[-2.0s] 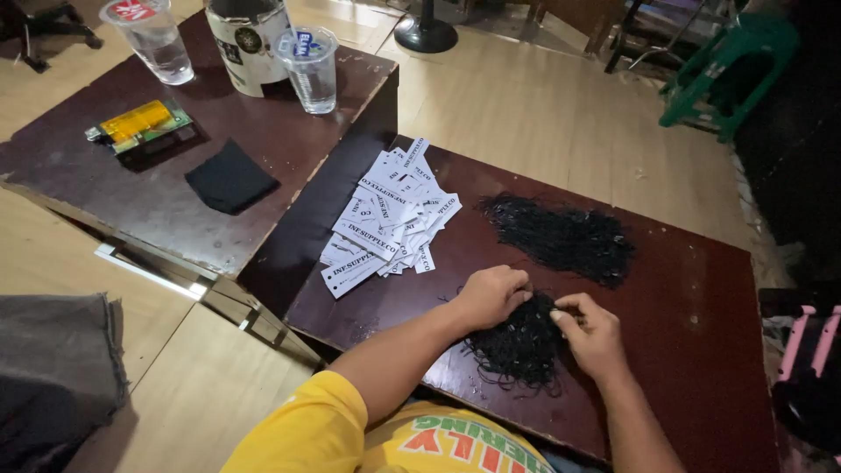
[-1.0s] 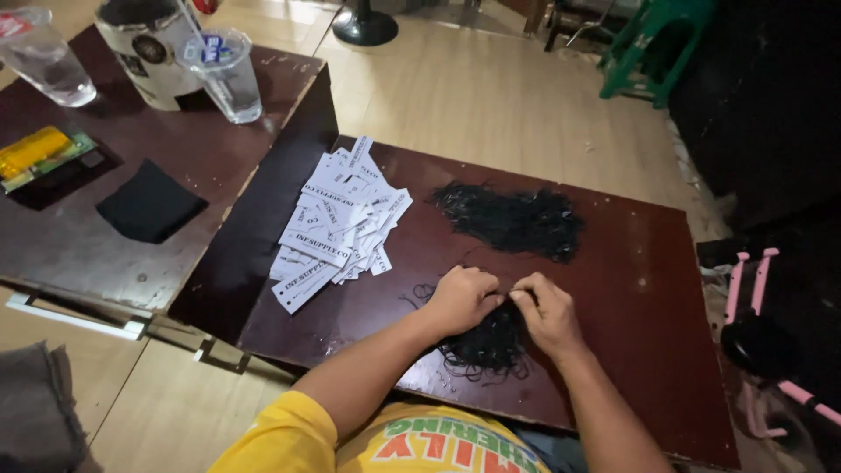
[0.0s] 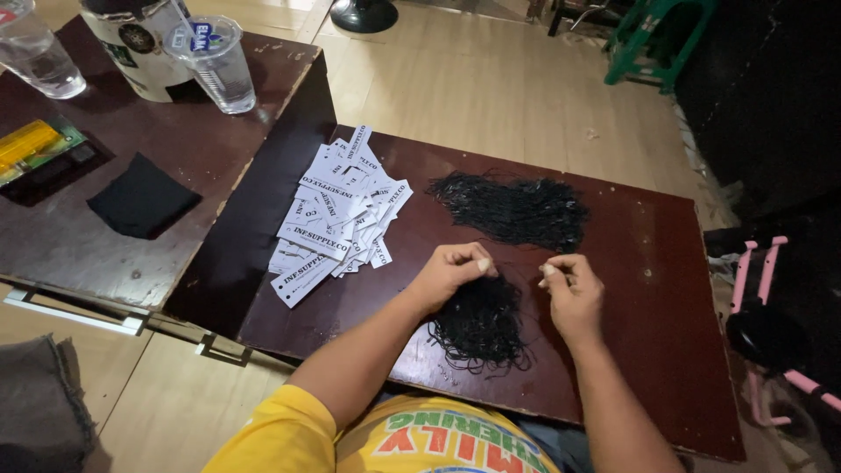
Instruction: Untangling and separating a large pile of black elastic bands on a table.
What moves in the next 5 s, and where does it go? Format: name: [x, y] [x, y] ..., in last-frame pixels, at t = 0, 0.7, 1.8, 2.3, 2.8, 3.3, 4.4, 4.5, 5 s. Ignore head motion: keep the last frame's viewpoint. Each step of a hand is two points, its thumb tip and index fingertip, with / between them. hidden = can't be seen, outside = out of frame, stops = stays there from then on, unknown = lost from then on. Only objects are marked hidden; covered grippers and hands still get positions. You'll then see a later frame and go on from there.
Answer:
single black elastic band: [516, 275] [523, 269] [507, 246] [505, 260] [506, 246] [519, 254] [513, 250] stops
left hand: [491, 264]/[491, 273] [487, 264]/[490, 268] [463, 245]/[455, 244] [480, 271]/[468, 271] [451, 243]/[442, 240] [476, 276]/[469, 273] [472, 251]/[466, 247] [470, 253]/[461, 253] [455, 238]/[445, 236]
right hand: [552, 269]/[552, 265] [571, 262]/[570, 257] [560, 264]/[559, 260] [528, 278]/[525, 274] [561, 265]/[562, 263] stops

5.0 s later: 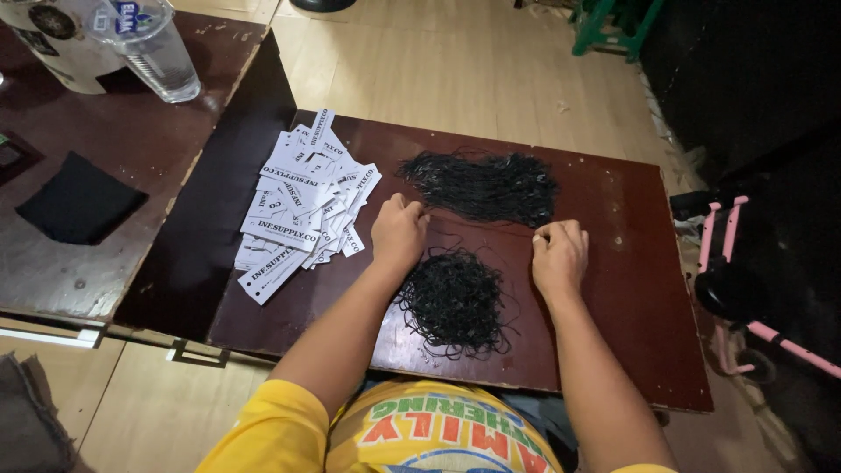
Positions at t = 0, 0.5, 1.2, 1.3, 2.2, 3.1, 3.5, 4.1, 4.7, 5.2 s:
left hand: [426, 221]/[416, 220] [428, 228]/[426, 223] [428, 230]/[425, 225] [428, 230]/[423, 225] [455, 241]/[460, 227] [460, 288]/[446, 261] [448, 256]/[457, 246] [445, 256]/[456, 240] [455, 243]/[457, 216] [479, 264]/[487, 268]
right hand: [538, 241]/[541, 238] [561, 244]/[554, 235] [546, 247]/[538, 245] [546, 248]/[538, 245] [518, 246]/[512, 236] [477, 288]/[482, 276] [498, 261]/[495, 260] [469, 272]/[467, 267] [481, 267]/[477, 263] [514, 247]/[510, 251]

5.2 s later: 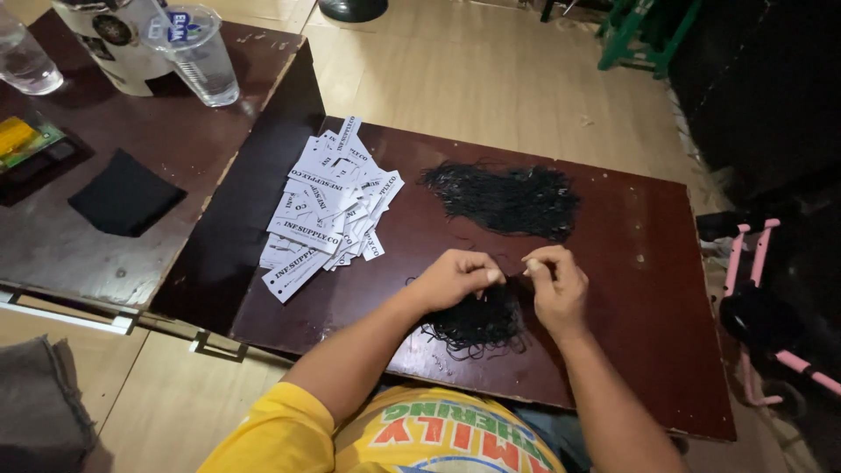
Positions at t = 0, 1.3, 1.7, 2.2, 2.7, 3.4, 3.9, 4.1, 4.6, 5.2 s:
single black elastic band: [514, 275] [501, 239] [499, 244] [502, 244] [504, 234] [494, 233] hidden hidden hidden hidden
left hand: [497, 273]/[504, 278] [448, 231]/[444, 230] [447, 237]/[438, 229] [441, 242]/[441, 239] [460, 244]/[457, 221] [448, 235]/[458, 222] [476, 272]/[469, 269] [477, 272]/[467, 268] [489, 287]/[487, 280] [482, 277]/[489, 275]
right hand: [533, 258]/[529, 262] [560, 253]/[561, 248] [555, 256]/[556, 250] [568, 257]/[564, 251] [559, 259]/[552, 251] [528, 260]/[519, 248] [469, 308]/[472, 304] [482, 292]/[486, 299] [515, 265]/[507, 261] [525, 262]/[516, 255]

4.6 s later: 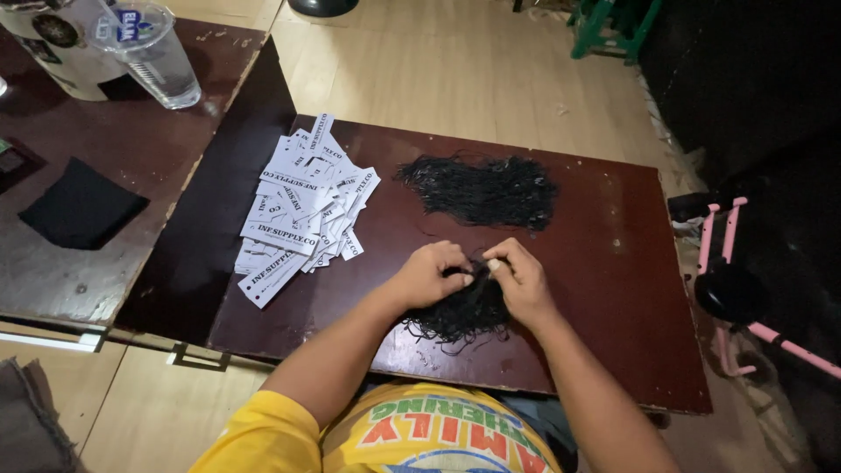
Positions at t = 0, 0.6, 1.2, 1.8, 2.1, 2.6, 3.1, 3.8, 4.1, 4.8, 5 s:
single black elastic band: hidden hidden hidden hidden hidden [497, 261] [494, 263] [493, 229] [486, 257] [487, 243] [493, 252]
left hand: [471, 281]/[468, 274] [462, 271]/[469, 268] [459, 279]/[447, 271] [458, 271]/[456, 262] [469, 260]/[467, 244] [470, 272]/[474, 273] [493, 303]/[490, 249] [446, 228]/[455, 231] [455, 253]/[452, 257] [438, 241]/[430, 242] [456, 264]/[444, 264]
right hand: [495, 257]/[487, 254] [506, 254]/[496, 247] [466, 280]/[463, 279] [479, 277]/[470, 268] [478, 273]/[477, 268] [522, 245]/[525, 245] [503, 257]/[500, 248] [545, 238]/[547, 233] [522, 246]/[522, 244] [536, 245]/[537, 240] [535, 246]/[537, 241]

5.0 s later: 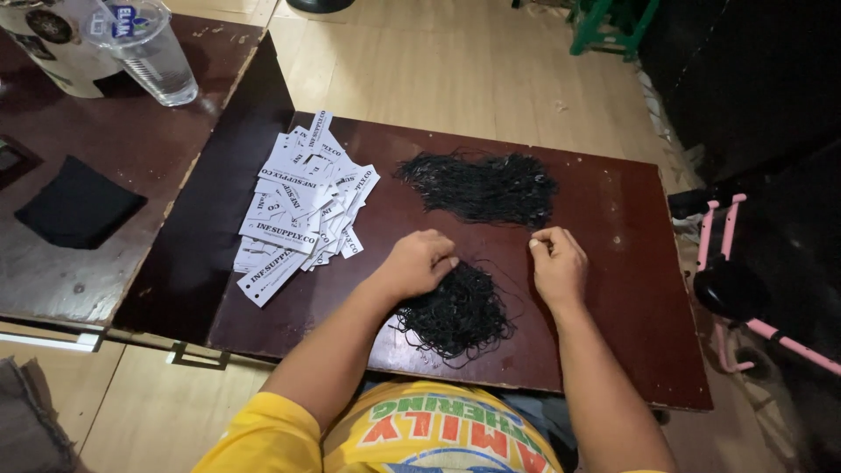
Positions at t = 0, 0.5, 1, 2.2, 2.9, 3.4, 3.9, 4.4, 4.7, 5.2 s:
single black elastic band: [493, 250] [487, 242] [478, 234] [486, 238] [484, 229] hidden hidden hidden hidden hidden
left hand: [456, 262]/[444, 262] [443, 239]/[446, 241] [424, 234]/[416, 228] [447, 254]/[441, 251] [469, 264]/[466, 239] [442, 236]/[451, 223] [453, 271]/[444, 263] [465, 259]/[464, 249] [468, 263]/[471, 243] [467, 263]/[468, 258]
right hand: [535, 244]/[537, 239] [535, 246]/[535, 241] [539, 245]/[539, 239] [532, 257]/[529, 254] [507, 256]/[503, 245] [504, 255]/[503, 234] [489, 262]/[484, 257] [475, 265]/[473, 252] [465, 269]/[466, 255] [484, 258]/[487, 258]

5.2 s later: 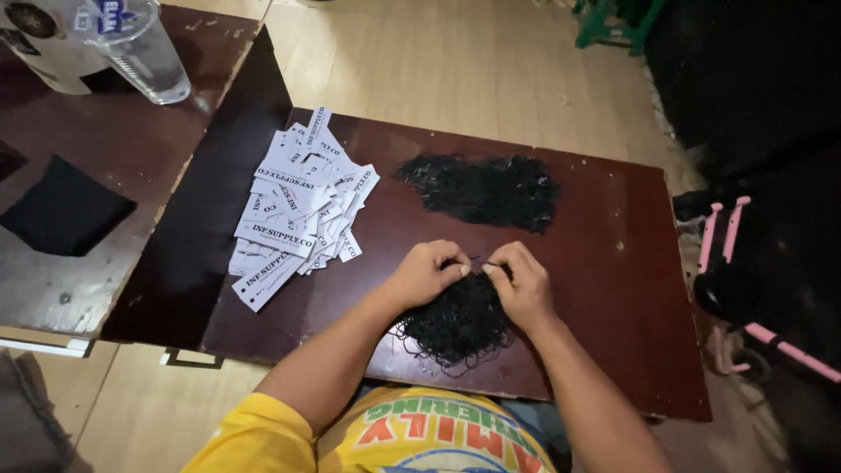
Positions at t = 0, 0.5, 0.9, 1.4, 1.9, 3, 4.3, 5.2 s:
tangled pile of black elastic bands: [453, 318] [447, 317] [448, 319] [448, 319] [448, 319] [448, 319] [448, 319] [445, 295]
single black elastic band: [477, 261] [494, 261] [500, 254] [480, 239] [482, 238] [482, 237] [477, 228] hidden
left hand: [469, 270]/[470, 264] [460, 266]/[460, 269] [459, 267]/[462, 272] [425, 231]/[413, 229] [419, 230]/[415, 224] [425, 241]/[423, 235] [435, 241]/[441, 231] [443, 248]/[452, 237]
right hand: [487, 265]/[491, 266] [529, 246]/[532, 250] [549, 241]/[550, 244] [540, 247]/[547, 247] [548, 248]/[548, 242] [543, 254]/[539, 245] [515, 258]/[512, 242] [486, 285]/[479, 274]

